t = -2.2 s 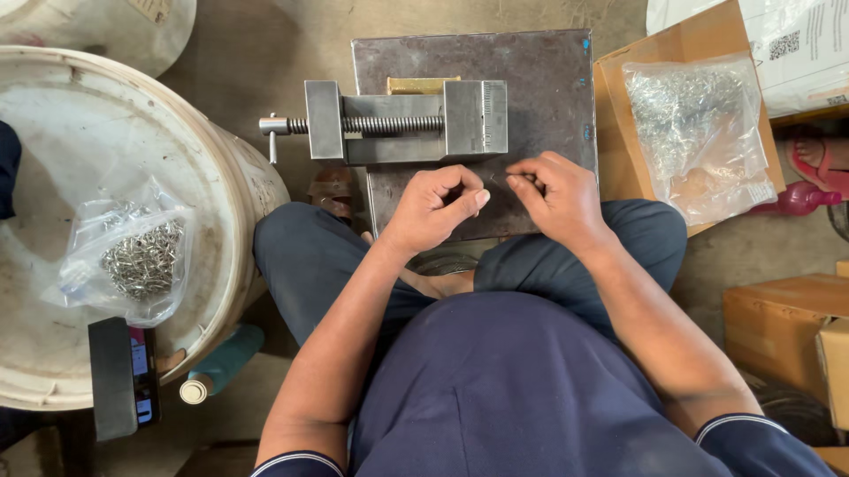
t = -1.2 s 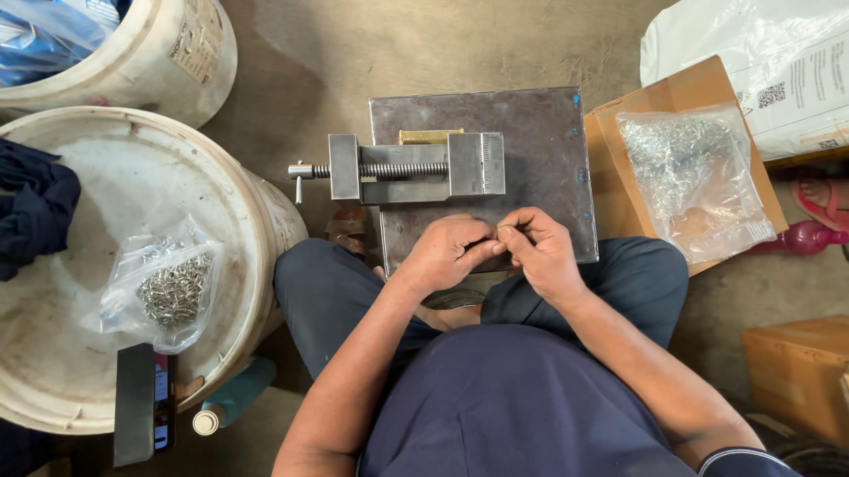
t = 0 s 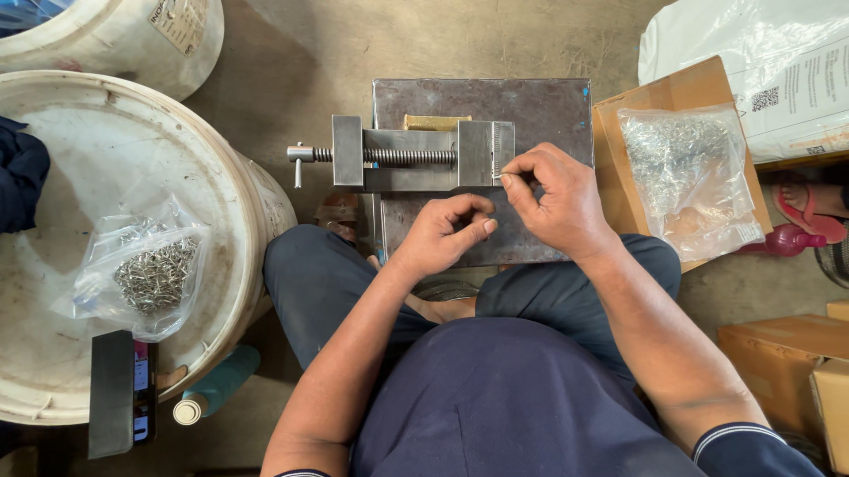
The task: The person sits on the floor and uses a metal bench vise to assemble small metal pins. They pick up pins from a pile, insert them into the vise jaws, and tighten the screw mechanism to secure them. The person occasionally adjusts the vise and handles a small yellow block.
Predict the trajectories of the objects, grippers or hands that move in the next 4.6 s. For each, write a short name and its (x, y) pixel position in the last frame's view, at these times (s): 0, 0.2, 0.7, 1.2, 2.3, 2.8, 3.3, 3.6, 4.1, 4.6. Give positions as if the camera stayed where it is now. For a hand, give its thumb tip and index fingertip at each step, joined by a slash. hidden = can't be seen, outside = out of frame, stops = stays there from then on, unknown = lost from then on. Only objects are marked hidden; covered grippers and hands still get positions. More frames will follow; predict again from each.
bunch of small metal pins: hidden hidden hidden hidden (649, 215) (633, 215) (656, 222) (660, 221) (675, 226) (710, 210)
left hand: (493, 227)/(494, 216) (494, 228)/(495, 218) (494, 228)/(495, 219) (493, 229)/(492, 221) (478, 225)/(473, 221) (482, 234)/(475, 225) (483, 233)/(474, 223) (481, 229)/(471, 219) (477, 228)/(469, 218) (505, 229)/(494, 219)
right hand: (506, 176)/(511, 174) (506, 172)/(512, 169) (506, 170)/(511, 168) (505, 172)/(509, 167) (655, 216)/(665, 204) (626, 210)/(633, 211) (667, 209)/(666, 211) (668, 218)/(669, 219) (682, 224)/(684, 224) (714, 205)/(717, 201)

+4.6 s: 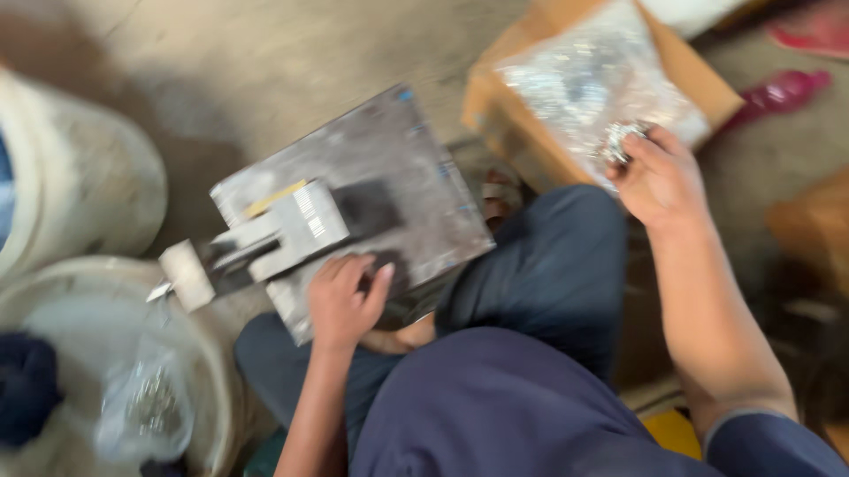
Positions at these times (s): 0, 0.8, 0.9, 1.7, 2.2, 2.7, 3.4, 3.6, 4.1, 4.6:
bunch of small metal pins: (622, 144) (407, 200) (402, 200) (396, 203) stops
left hand: (386, 268)/(372, 262) (379, 269)/(366, 266) (382, 269)/(367, 266) (381, 266)/(371, 260) (383, 264)/(372, 246) (382, 260)/(372, 242) (365, 256)/(355, 250) (368, 257)/(358, 251) (371, 260)/(358, 249) (366, 254)/(354, 243)
right hand: (623, 138)/(627, 130) (417, 190)/(416, 177) (418, 189)/(414, 175) (407, 230)/(402, 220) (402, 243)/(400, 235) (403, 237)/(401, 229) (429, 237)/(427, 227) (426, 242)/(422, 234) (411, 245)/(415, 243) (421, 237)/(430, 232)

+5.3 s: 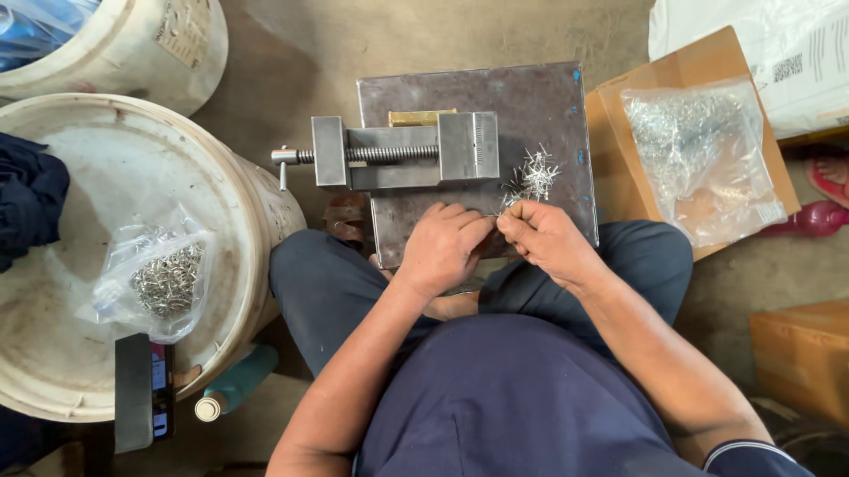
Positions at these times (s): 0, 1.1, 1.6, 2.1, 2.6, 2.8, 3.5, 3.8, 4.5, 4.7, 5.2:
small metal pin: (497, 219) (484, 169) hidden hidden hidden hidden hidden hidden hidden hidden hidden
small metal pin: hidden hidden hidden (497, 219) (494, 216) (497, 213) (499, 191) (490, 165) hidden hidden hidden
left hand: (484, 241)/(491, 223) (469, 210)/(465, 206) (462, 205)/(458, 201) (475, 214)/(469, 199) (479, 228)/(490, 207) (479, 232)/(490, 212) (489, 222)/(480, 205) (489, 221)/(480, 210) (480, 217)/(475, 205) stops
right hand: (499, 220)/(503, 231) (490, 169)/(491, 164) (515, 206)/(516, 198) (501, 221)/(505, 217) (499, 220)/(504, 216) (500, 216)/(505, 214) (509, 194)/(511, 189) (497, 164)/(498, 158) (520, 207)/(522, 196) (515, 228)/(515, 218) (501, 233)/(506, 226)

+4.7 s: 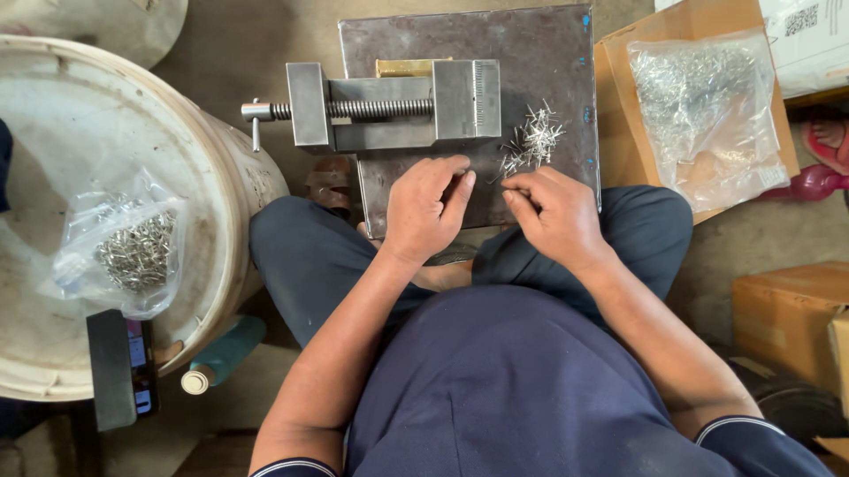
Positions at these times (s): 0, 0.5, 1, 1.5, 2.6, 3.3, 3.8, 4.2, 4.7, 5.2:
small metal pin: hidden (491, 191) (491, 186) (489, 189) (487, 129) hidden hidden hidden hidden hidden
left hand: (471, 175)/(466, 162) (471, 175)/(467, 162) (487, 200)/(480, 187) (487, 197)/(481, 185) (489, 195)/(483, 171) (483, 193)/(480, 174) (484, 191)/(479, 174) (483, 193)/(479, 172) (491, 197)/(486, 163) (477, 191)/(484, 167)
right hand: (509, 191)/(509, 181) (494, 197)/(500, 189) (499, 180)/(498, 185) (502, 185)/(505, 181) (492, 127)/(497, 124) (529, 188)/(531, 175) (501, 185)/(510, 182) (511, 170)/(515, 170) (502, 179)/(504, 177) (505, 184)/(504, 173)

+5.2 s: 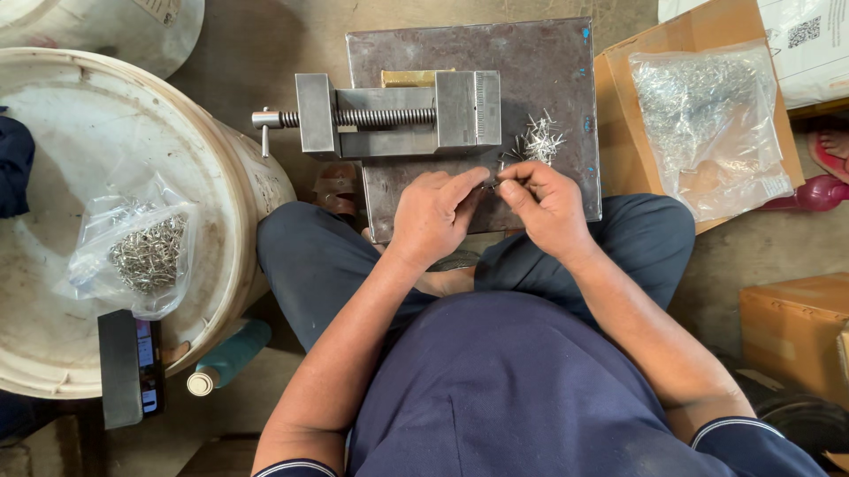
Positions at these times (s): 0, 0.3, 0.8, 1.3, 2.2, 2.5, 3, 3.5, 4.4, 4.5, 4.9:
small metal pin: (494, 183) (490, 189) (484, 143) hidden hidden hidden hidden hidden hidden hidden hidden
small metal pin: hidden hidden hidden hidden (484, 178) (482, 182) (493, 152) (481, 142) hidden hidden hidden
left hand: (477, 195)/(483, 171) (486, 199)/(482, 174) (487, 199)/(477, 157) (476, 189)/(473, 171) (464, 174)/(456, 164) (480, 190)/(469, 190) (482, 191)/(476, 160) (484, 196)/(478, 155) (480, 194)/(476, 176) stops
right hand: (504, 189)/(504, 179) (500, 188)/(502, 181) (492, 142)/(495, 136) (526, 164)/(528, 156) (488, 181)/(492, 175) (491, 184)/(496, 180) (503, 155)/(509, 150) (487, 144)/(491, 138) (531, 187)/(531, 177) (523, 187)/(525, 178) (512, 190)/(518, 182)

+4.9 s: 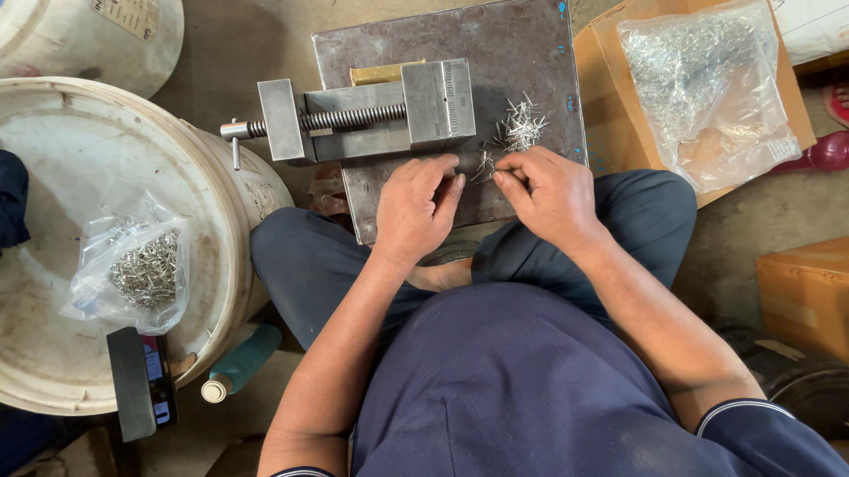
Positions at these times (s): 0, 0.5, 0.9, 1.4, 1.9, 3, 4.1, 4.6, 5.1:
steel vise screw handle: (235, 140) (235, 140) (235, 140) (235, 140) (235, 140) (235, 140) (246, 149) (257, 143) (257, 136)
small metal pin: (491, 172) (486, 180) (487, 180) (479, 179) (460, 135) hidden hidden hidden hidden
left hand: (461, 180)/(456, 162) (467, 189)/(463, 169) (481, 203)/(474, 187) (471, 196)/(466, 189) (473, 188)/(461, 147) (472, 191)/(459, 145) (235, 177)/(264, 174) (264, 143)/(264, 120) (281, 149)/(277, 129)
right hand: (498, 175)/(503, 167) (490, 183)/(499, 179) (489, 175)/(496, 176) (487, 183)/(487, 177) (469, 133)/(470, 125) (507, 180)/(509, 170) (508, 187)/(508, 174) (511, 187)/(513, 174) (518, 184)/(518, 173)

